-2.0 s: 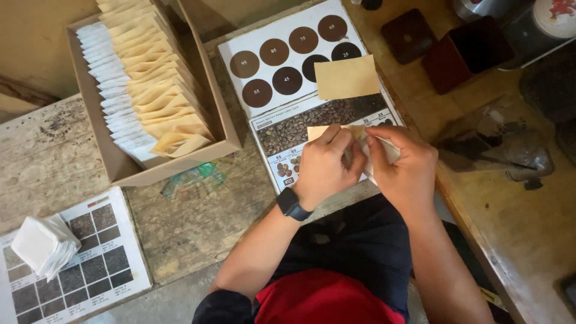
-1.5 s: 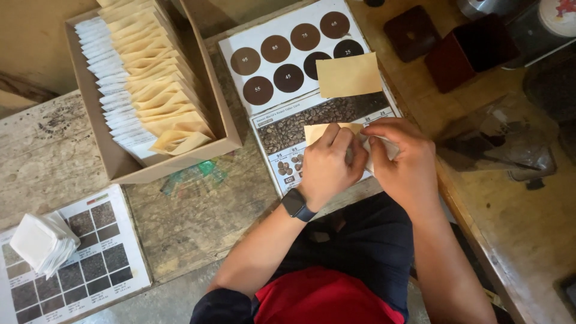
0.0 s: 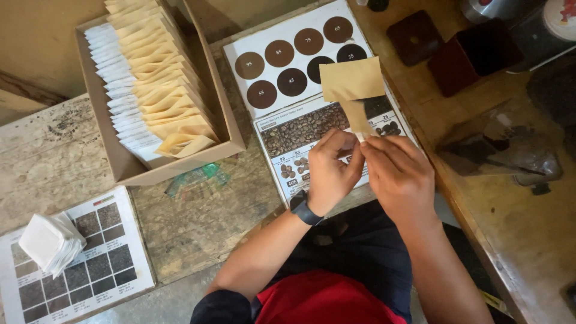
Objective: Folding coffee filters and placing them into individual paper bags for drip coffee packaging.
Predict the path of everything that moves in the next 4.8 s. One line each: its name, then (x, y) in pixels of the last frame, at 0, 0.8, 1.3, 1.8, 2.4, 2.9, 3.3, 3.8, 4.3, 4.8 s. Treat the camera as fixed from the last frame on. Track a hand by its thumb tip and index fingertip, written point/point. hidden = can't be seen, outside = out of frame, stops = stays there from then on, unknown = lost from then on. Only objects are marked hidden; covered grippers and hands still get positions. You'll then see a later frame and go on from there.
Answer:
tan paper bag: (356, 116) (356, 126) (349, 126) (358, 132) (319, 148) (243, 160) (158, 139) (179, 144) stops
left hand: (360, 139)/(358, 148) (363, 139)/(363, 145) (369, 144)/(370, 152) (373, 151)/(372, 160) (324, 166)/(325, 175) (177, 159)/(164, 155) (165, 139)/(148, 119) (158, 146)/(155, 121) (136, 138)/(145, 144) (150, 145)/(150, 137)
right hand: (366, 143)/(359, 147) (377, 135)/(375, 142) (384, 140)/(377, 141) (386, 146)/(374, 149) (351, 176)/(341, 155) (264, 159)/(274, 164) (178, 138)/(193, 136) (199, 141)/(188, 138) (197, 142)/(191, 141) (191, 153)/(182, 140)

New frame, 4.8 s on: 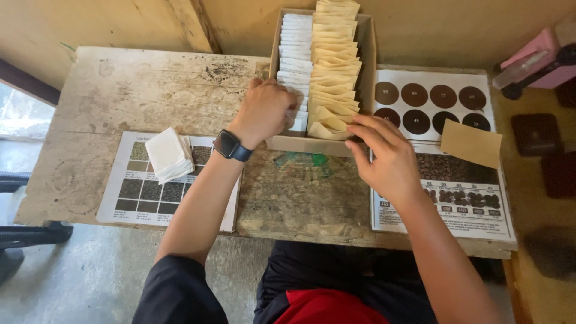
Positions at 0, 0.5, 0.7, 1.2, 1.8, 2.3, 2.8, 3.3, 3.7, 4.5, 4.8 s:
tan paper bag: (471, 143) (471, 143) (471, 143) (471, 143) (471, 143) (474, 134) (506, 144) (489, 192) (475, 185) (466, 187) (464, 188)
white drip coffee filter: hidden (294, 118) (290, 108) (419, 194) (509, 214) (525, 205) (517, 204) (536, 205) stops
left hand: (286, 119)/(290, 113) (282, 114)/(284, 111) (271, 94)/(276, 95) (393, 184)/(395, 191) (468, 171)/(469, 167) (465, 152)/(462, 150) (482, 147)/(480, 149) (475, 206)/(477, 210) (472, 211)/(468, 201) (474, 206)/(464, 202) (475, 208)/(463, 202)
right hand: (348, 140)/(348, 128) (378, 152)/(380, 145) (387, 154)/(388, 147) (382, 194)/(391, 174) (483, 221)/(509, 206) (489, 212)/(516, 198) (492, 207)/(513, 203) (484, 200)/(479, 192) (472, 204)/(475, 195) (456, 210)/(457, 204) (456, 212)/(454, 210)

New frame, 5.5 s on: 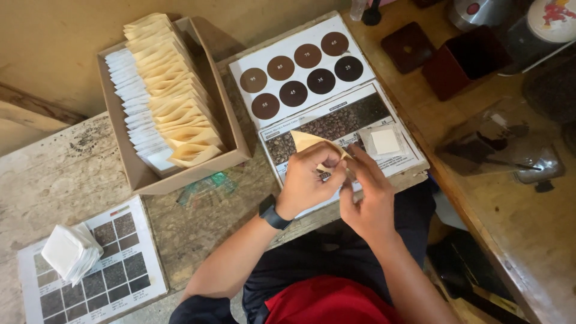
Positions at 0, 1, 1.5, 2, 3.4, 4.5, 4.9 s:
tan paper bag: (319, 147) (330, 159) (330, 158) (324, 165) (325, 161) (313, 158) (311, 163)
left hand: (346, 161)/(339, 169) (318, 134)/(329, 124) (309, 130)/(327, 129) (300, 125)/(320, 142) (325, 143)/(330, 135) (282, 121)/(305, 135) (286, 120)/(302, 136)
right hand: (349, 175)/(340, 161) (333, 163)/(334, 157) (333, 165)/(341, 173) (332, 174)/(342, 188) (323, 172)/(338, 171) (370, 148)/(393, 134) (326, 181)/(342, 149)

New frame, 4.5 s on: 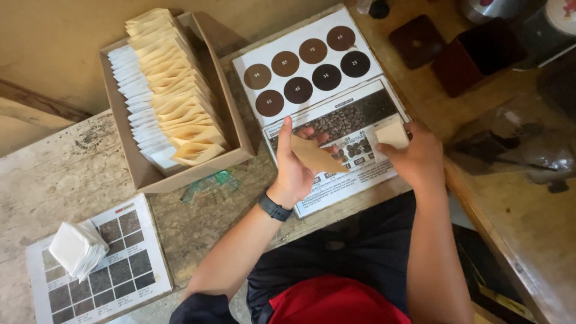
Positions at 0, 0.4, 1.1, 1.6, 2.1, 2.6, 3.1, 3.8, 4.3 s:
tan paper bag: (317, 156) (315, 161) (335, 147) (345, 167) (345, 166) (337, 151) (357, 159) (356, 163) (364, 155)
left hand: (285, 118)/(309, 132) (289, 117)/(306, 133) (361, 170)/(347, 164) (358, 168)/(350, 164) (359, 169)/(352, 166) (353, 169)/(347, 169) (358, 185)/(358, 151) (351, 164)/(351, 133) (344, 164)/(335, 108)
right hand: (376, 145)/(400, 130) (330, 180)/(347, 147) (356, 170)/(346, 158) (356, 172)/(350, 155) (358, 175)/(354, 169) (366, 170)/(365, 168) (361, 166)/(357, 163) (350, 176)/(346, 172) (367, 165)/(363, 163)

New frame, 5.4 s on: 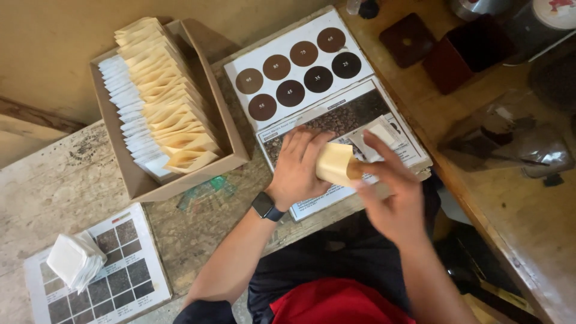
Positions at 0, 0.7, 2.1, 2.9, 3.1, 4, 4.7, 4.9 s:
tan paper bag: (335, 164) (336, 162) (336, 156) (335, 159) (335, 158) (336, 159) (334, 155) (331, 150)
white drip coffee filter: (378, 136) (378, 133) (370, 154) (368, 164) (369, 162) (370, 164) (367, 160) (368, 148)
left hand: (340, 167)/(332, 133) (340, 168)/(331, 132) (340, 164)/(328, 128) (331, 162)/(329, 129) (330, 162)/(327, 129) (325, 159)/(325, 131) (321, 156)/(320, 128) (317, 154)/(315, 125)
right hand: (354, 178)/(351, 167) (371, 154)/(394, 130) (359, 156)/(361, 131) (355, 151)/(350, 149) (353, 149)/(351, 147) (356, 146)/(353, 144) (355, 153)/(349, 146) (352, 150)/(353, 132)

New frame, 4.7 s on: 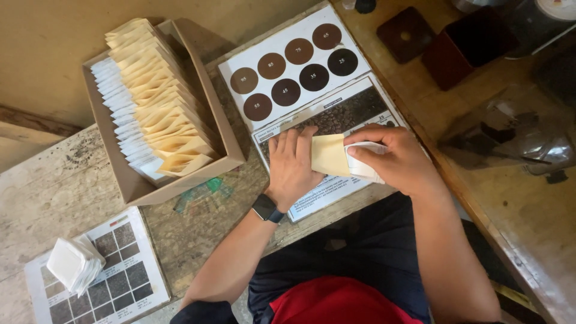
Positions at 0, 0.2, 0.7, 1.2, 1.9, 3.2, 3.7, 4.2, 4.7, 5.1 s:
tan paper bag: (330, 155) (327, 150) (315, 150) (315, 124) (289, 145) (320, 129) (320, 139) (332, 140) (303, 143) (261, 145)
white drip coffee filter: (364, 160) (364, 148) (353, 153) (341, 158) (300, 179) (346, 161) (345, 159) hidden hidden hidden
left hand: (318, 156)/(316, 127) (314, 154)/(310, 125) (310, 145)/(298, 121) (300, 137)/(272, 109) (288, 135)/(301, 124) (330, 164)/(327, 169) (338, 173)/(332, 179) (339, 175)/(336, 182) (314, 176)/(314, 179) (197, 179)/(195, 174)
right hand: (351, 153)/(345, 146) (348, 150)/(349, 132) (334, 159)/(339, 149) (345, 150)/(339, 145) (311, 170)/(303, 170) (338, 159)/(340, 149) (343, 166)/(335, 160) (343, 170)/(338, 163) (328, 164)/(335, 155) (279, 153)/(289, 140)

